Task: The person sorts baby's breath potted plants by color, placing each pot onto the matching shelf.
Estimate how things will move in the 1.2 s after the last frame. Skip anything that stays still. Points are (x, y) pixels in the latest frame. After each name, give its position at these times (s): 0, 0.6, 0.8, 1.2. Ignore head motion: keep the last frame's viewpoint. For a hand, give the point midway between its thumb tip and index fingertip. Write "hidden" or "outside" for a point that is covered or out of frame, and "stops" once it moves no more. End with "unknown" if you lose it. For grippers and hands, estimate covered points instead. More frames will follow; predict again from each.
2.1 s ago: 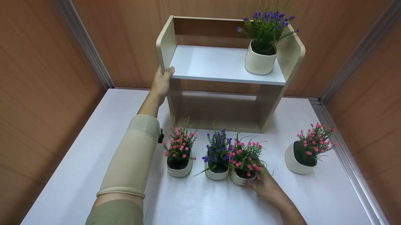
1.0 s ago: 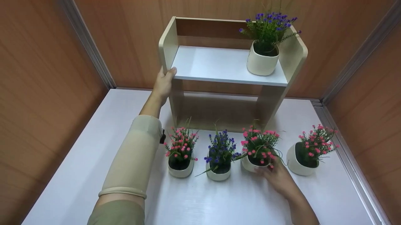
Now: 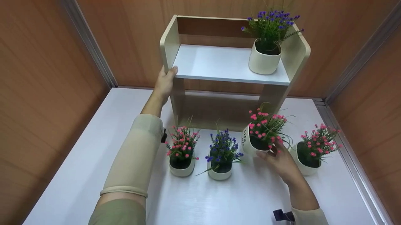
pink flower plant in white pot: (261, 134) (249, 126) (248, 124) (249, 117)
right hand: (261, 142) (249, 130) (249, 128) (250, 123)

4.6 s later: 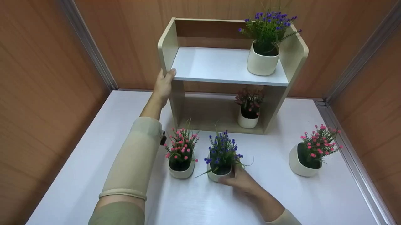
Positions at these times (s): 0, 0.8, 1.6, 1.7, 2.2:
purple flower plant in white pot: (221, 159) (222, 159) (230, 139) (230, 134) (228, 91)
right hand: (221, 168) (221, 168) (229, 148) (228, 144) (221, 103)

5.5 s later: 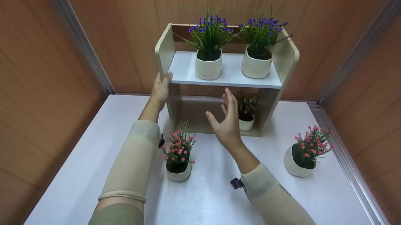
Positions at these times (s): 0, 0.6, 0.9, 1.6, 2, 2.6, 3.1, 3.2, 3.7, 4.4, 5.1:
pink flower plant in white pot: (178, 157) (178, 157) (178, 157) (178, 157) (179, 158) (185, 155) (197, 142) (201, 137) (214, 123) (215, 118) (215, 112)
right hand: (213, 100) (200, 148) (190, 163) (177, 164) (180, 163) (185, 160) (199, 148) (203, 143) (217, 130) (218, 121) (216, 117)

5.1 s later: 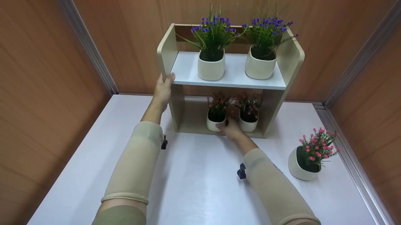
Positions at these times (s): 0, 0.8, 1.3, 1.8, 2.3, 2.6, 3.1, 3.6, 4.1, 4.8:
pink flower plant in white pot: (310, 156) (310, 156) (310, 156) (310, 156) (310, 156) (310, 156) (310, 156) (310, 156) (295, 150) (225, 147)
right hand: (219, 118) (229, 122) (256, 133) (308, 152) (338, 165) (320, 166) (312, 165) (309, 165) (294, 160) (227, 156)

